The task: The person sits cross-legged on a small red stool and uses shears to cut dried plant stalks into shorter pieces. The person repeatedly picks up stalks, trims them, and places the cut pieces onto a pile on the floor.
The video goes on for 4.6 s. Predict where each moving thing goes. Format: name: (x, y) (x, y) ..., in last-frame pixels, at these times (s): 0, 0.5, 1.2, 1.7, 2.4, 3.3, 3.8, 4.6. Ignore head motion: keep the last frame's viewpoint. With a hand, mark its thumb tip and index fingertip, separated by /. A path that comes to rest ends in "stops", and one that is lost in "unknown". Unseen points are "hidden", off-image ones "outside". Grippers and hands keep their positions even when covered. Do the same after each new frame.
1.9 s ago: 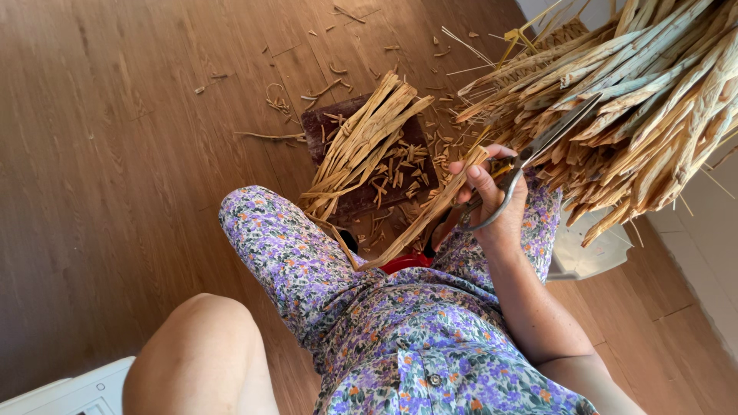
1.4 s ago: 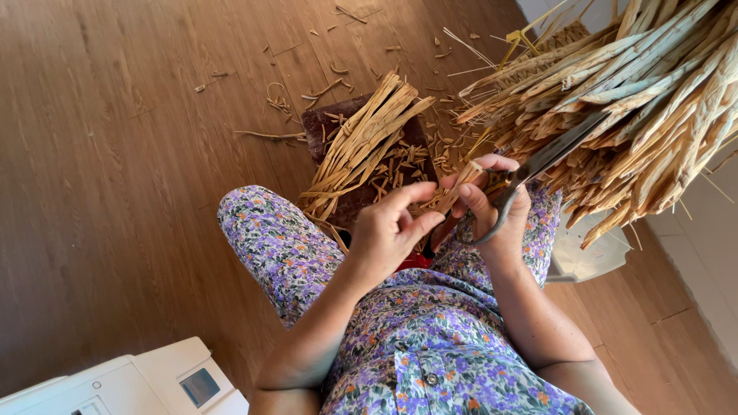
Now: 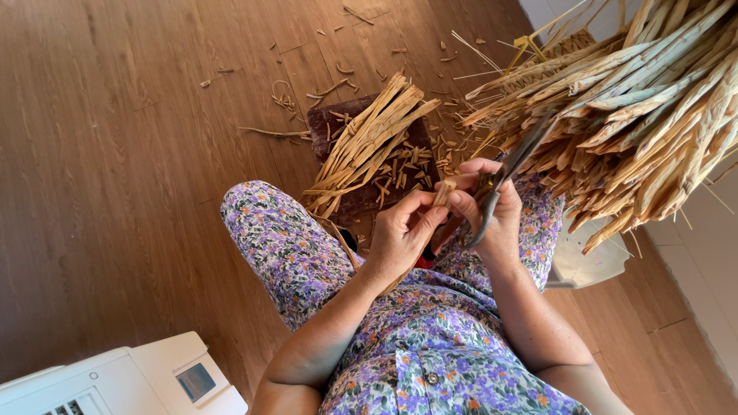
large metal shears: (503, 176) (463, 183) (425, 198) (427, 205) (447, 187) (439, 187) (443, 181) (498, 158)
dried tan plant stalk: (427, 221) (403, 224) (396, 218) (407, 219) (349, 203) (363, 222) (359, 228) (370, 225)
broad dried tan plant stalk: (395, 130) (395, 130) (395, 130) (395, 130) (395, 130) (394, 133) (388, 154) (420, 195)
left hand: (443, 210)/(444, 205) (406, 186)/(413, 179) (392, 187)/(396, 182) (404, 186)/(405, 187) (336, 143)/(342, 143) (382, 142)/(374, 137) (379, 171)/(374, 168) (390, 214)/(388, 205)
right hand: (453, 194)/(468, 166) (434, 205)/(447, 164) (401, 238)/(421, 179) (407, 235)/(419, 196) (433, 192)/(439, 181) (427, 191)/(428, 184) (428, 190)/(432, 175) (452, 184)/(472, 153)

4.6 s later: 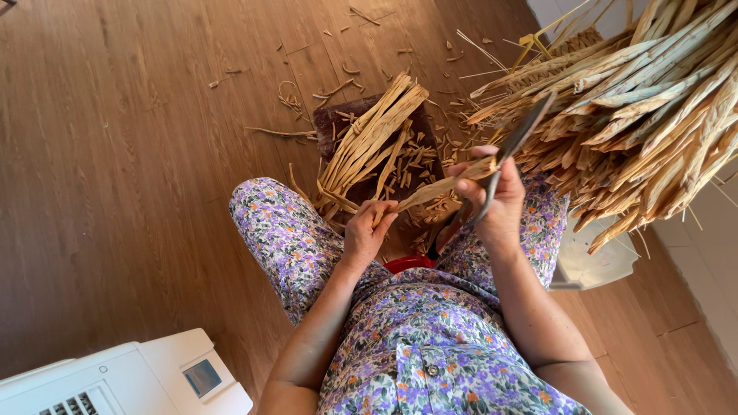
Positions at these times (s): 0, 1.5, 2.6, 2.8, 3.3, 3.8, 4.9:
large metal shears: (503, 157) (557, 155) (475, 164) (440, 190) (427, 191) (437, 196) (448, 185)
dried tan plant stalk: (375, 224) (359, 224) (388, 228) (383, 229) (381, 231) (386, 234) (370, 223)
broad dried tan plant stalk: (424, 194) (445, 206) (411, 212) (402, 208) (402, 209) (407, 213) (375, 219)
left hand: (395, 213)/(393, 204) (368, 211)/(376, 195) (412, 187)/(417, 178) (397, 178)/(401, 170) (398, 174)/(399, 178) (401, 176)/(406, 180) (398, 140)/(392, 136)
right hand: (457, 182)/(476, 152) (504, 169)/(527, 144) (431, 192)/(451, 147) (412, 223)/(432, 165) (400, 234)/(427, 177) (416, 218)/(430, 187) (435, 190)/(441, 177)

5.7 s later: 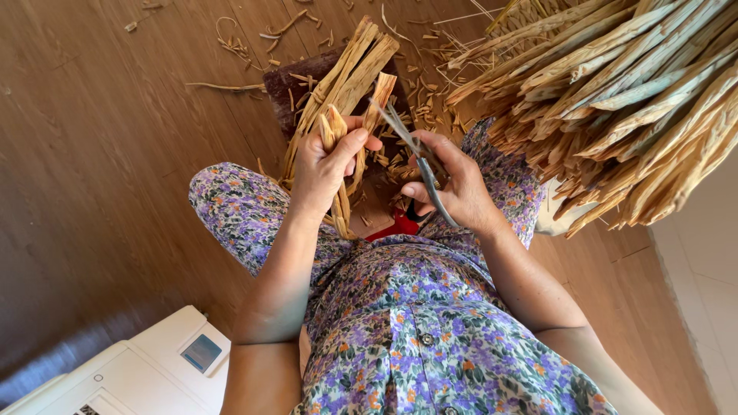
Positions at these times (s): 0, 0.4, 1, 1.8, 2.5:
dried tan plant stalk: (339, 196) (330, 193) (334, 190) (353, 186) (348, 186)
broad dried tan plant stalk: (344, 198) (336, 198) (339, 189) (356, 186) (352, 188)
dried tan plant stalk: (364, 138) (358, 129) (363, 132) (352, 152) (344, 157)
left hand: (361, 131)/(367, 124) (360, 131)/(358, 122) (377, 129)/(373, 119) (369, 116)/(356, 106) (357, 108)/(347, 109)
right hand: (405, 188)/(413, 134) (409, 184)/(415, 129) (421, 175)/(419, 140) (416, 157)/(418, 145) (411, 155)/(415, 142)

